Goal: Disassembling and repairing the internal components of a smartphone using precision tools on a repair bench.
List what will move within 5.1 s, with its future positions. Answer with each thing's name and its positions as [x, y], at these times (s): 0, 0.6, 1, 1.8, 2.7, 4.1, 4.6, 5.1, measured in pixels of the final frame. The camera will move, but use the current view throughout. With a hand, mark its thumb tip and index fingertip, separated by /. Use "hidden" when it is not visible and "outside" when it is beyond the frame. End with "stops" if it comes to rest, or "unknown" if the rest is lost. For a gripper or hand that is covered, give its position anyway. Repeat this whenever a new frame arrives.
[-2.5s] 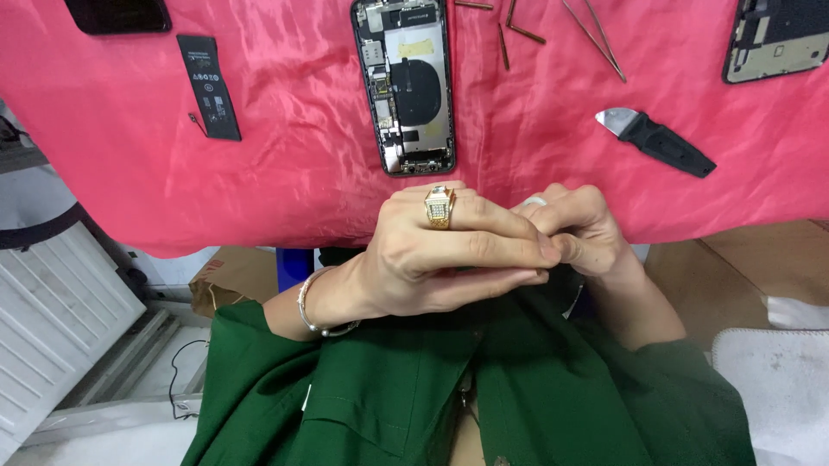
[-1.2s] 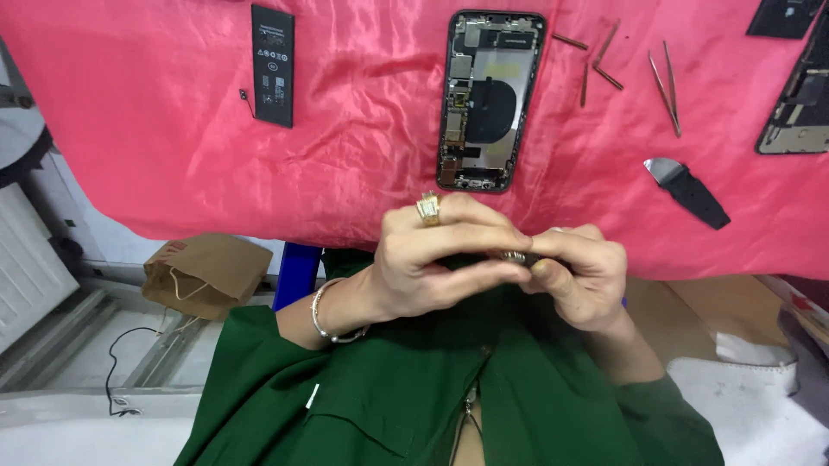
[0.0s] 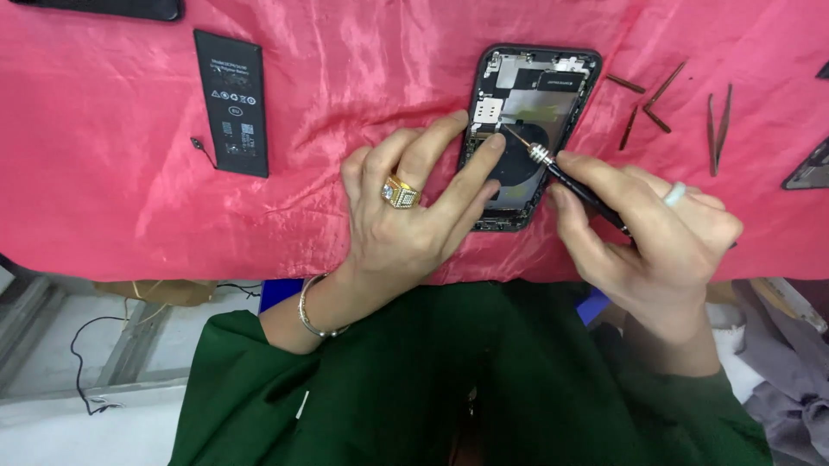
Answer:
opened smartphone body: [528, 135] [530, 134] [531, 135] [529, 135] [528, 137] [501, 165] [498, 178] [496, 200]
black precision screwdriver: [587, 194] [581, 186] [583, 188] [579, 192] [576, 192] [519, 154] [490, 178] [511, 198]
left hand: [497, 173]/[494, 140] [490, 171]/[495, 136] [490, 168]/[495, 136] [484, 167]/[492, 138] [483, 167]/[494, 138] [464, 183]/[477, 160] [464, 207]/[471, 181] [462, 224]/[471, 203]
right hand: [555, 172]/[570, 158] [552, 166]/[563, 152] [556, 167]/[565, 149] [558, 167]/[559, 156] [554, 167]/[556, 156] [501, 149]/[581, 186] [497, 163]/[567, 188] [521, 199]/[515, 174]

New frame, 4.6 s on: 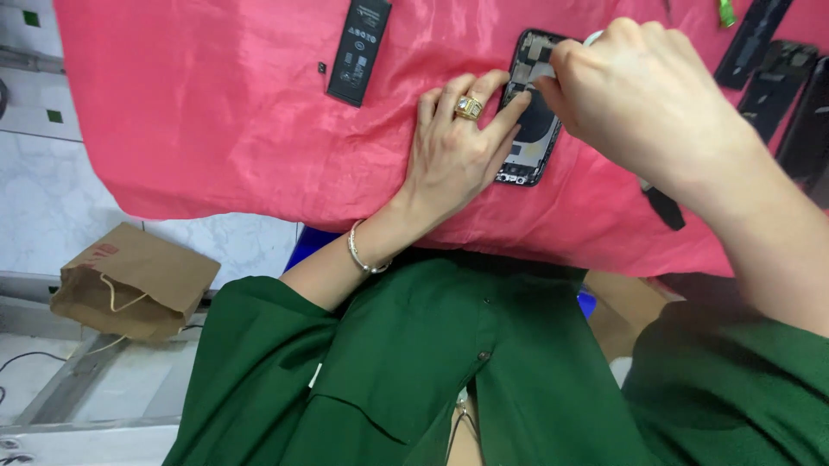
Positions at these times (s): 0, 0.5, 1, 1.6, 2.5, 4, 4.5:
opened smartphone body: [535, 109] [536, 122] [537, 122] [533, 119] [530, 118] [545, 136] [516, 120]
black precision screwdriver: [540, 85] [555, 80] [550, 78] [558, 82] [547, 77] [591, 146] [592, 153]
left hand: [514, 122]/[525, 94] [515, 131]/[527, 103] [513, 127]/[523, 100] [508, 123]/[523, 87] [497, 130]/[520, 86] [520, 136]/[511, 111] [514, 129]/[510, 85]
right hand: [547, 71]/[591, 86] [565, 89]/[560, 74] [553, 84]/[590, 101] [566, 104]/[576, 79] [549, 80]/[575, 87] [612, 205]/[617, 188] [755, 227]/[739, 220]

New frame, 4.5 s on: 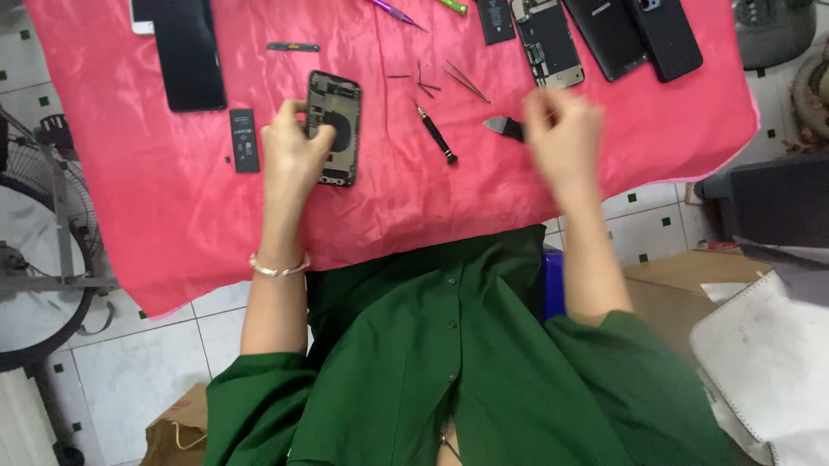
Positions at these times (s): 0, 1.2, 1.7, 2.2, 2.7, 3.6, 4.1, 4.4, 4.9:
opened smartphone body: [333, 128] [392, 104] [394, 113] [384, 108] [390, 116] [401, 155] [391, 142] [385, 123] [402, 120]
phone screen assembly: [547, 36] [468, 112] [465, 112] [499, 95] [499, 105] [478, 120] [486, 133] [486, 142] [492, 145]
left hand: [330, 132]/[315, 111] [376, 126]/[375, 100] [407, 152]/[378, 109] [353, 121]/[377, 103] [356, 122]/[382, 96] [364, 84]/[430, 155] [388, 164]/[384, 144] [397, 133]/[395, 128] [422, 138]/[409, 123]
right hand: [530, 99]/[525, 103] [467, 124]/[482, 84] [463, 123]/[470, 87] [507, 95]/[485, 81] [505, 105]/[471, 97] [447, 145]/[444, 115] [429, 148]/[440, 121] [455, 140]/[445, 128] [463, 147]/[458, 145]

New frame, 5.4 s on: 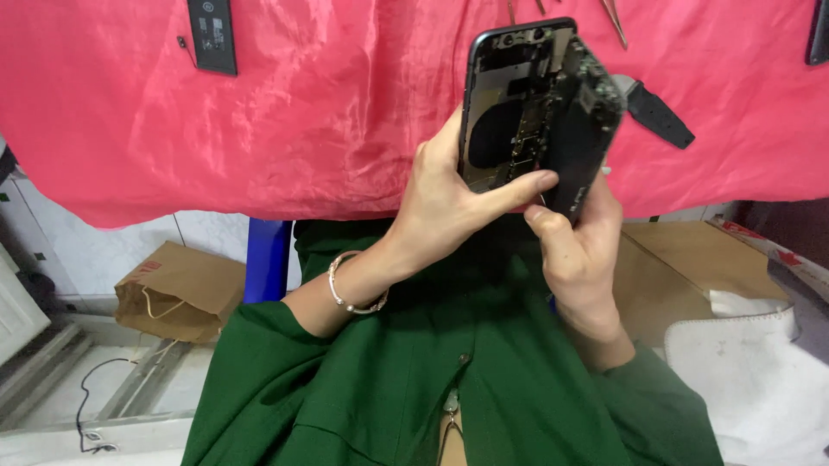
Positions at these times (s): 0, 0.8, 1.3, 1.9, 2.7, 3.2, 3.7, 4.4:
opened smartphone body: [509, 110] [512, 122] [533, 124] [535, 137] [535, 139] [523, 141] [524, 148] [527, 149]
phone screen assembly: [582, 132] [607, 148] [627, 157] [632, 160] [596, 167] [594, 172] [594, 185] [591, 186]
left hand: [549, 177]/[514, 115] [537, 169]/[518, 139] [560, 178]/[532, 143] [561, 176]/[542, 159] [561, 167]/[543, 153] [543, 158]/[537, 144] [542, 163]/[531, 161] [541, 165]/[534, 155]
right hand: [539, 210]/[544, 191] [555, 214]/[570, 228] [564, 226]/[591, 239] [571, 227]/[583, 215] [557, 220]/[594, 148] [556, 233]/[584, 158] [557, 238]/[587, 173] [559, 236]/[584, 177]

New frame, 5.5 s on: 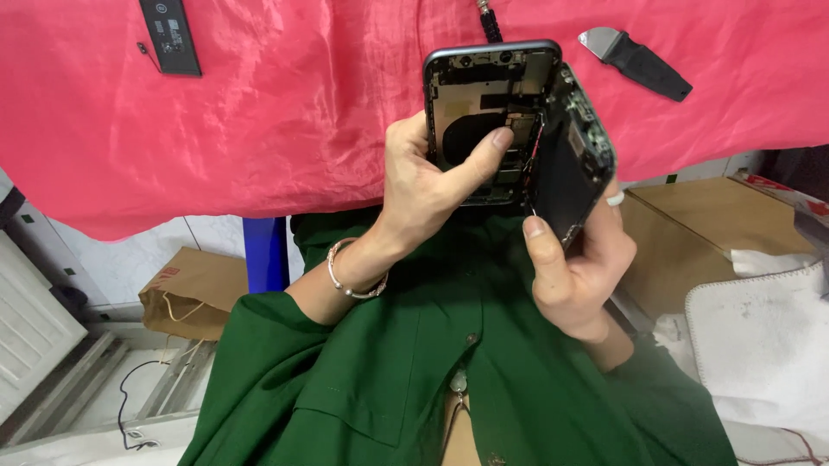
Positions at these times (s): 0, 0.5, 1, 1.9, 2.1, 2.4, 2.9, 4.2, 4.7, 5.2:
opened smartphone body: [486, 122] [486, 129] [487, 126] [493, 131] [481, 130] [486, 129] [389, 61] [374, 44] [363, 47] [367, 52]
phone screen assembly: [571, 158] [582, 160] [572, 155] [592, 146] [602, 136] [590, 127] [504, 83] [428, 25] [416, 35] [411, 41]
left hand: [504, 135]/[497, 127] [503, 134]/[497, 120] [504, 128]/[501, 126] [502, 140]/[499, 111] [494, 136]/[491, 111] [503, 132]/[500, 107] [390, 62]/outside [369, 29]/outside [369, 38]/outside [366, 28]/[374, 1]
right hand: [535, 217]/[551, 190] [537, 216]/[548, 211] [535, 215]/[541, 200] [548, 206]/[563, 216] [564, 183]/[573, 186] [555, 172]/[581, 118] [503, 112]/[499, 76] [418, 73]/[442, 7] [407, 83]/[427, 9] [396, 92]/[414, 17]

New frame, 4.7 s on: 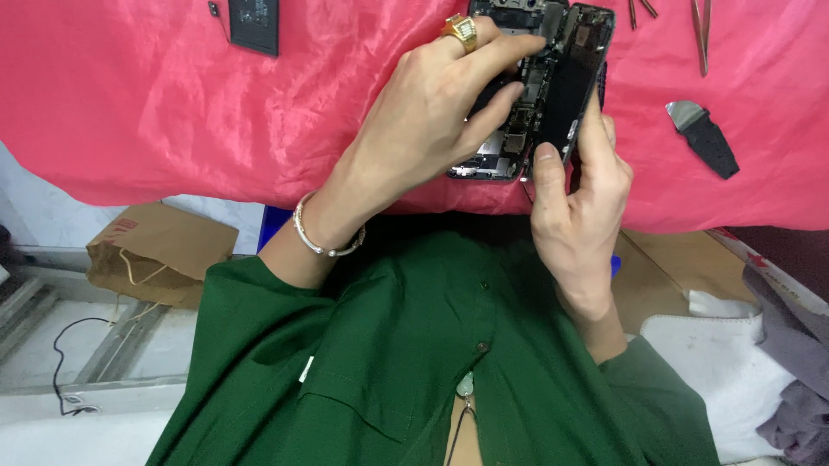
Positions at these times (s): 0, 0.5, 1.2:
left hand: [515, 84]/[537, 39] [516, 73]/[533, 49] [531, 74]/[537, 44]
right hand: [547, 143]/[587, 73] [529, 147]/[567, 74] [560, 142]/[552, 99]

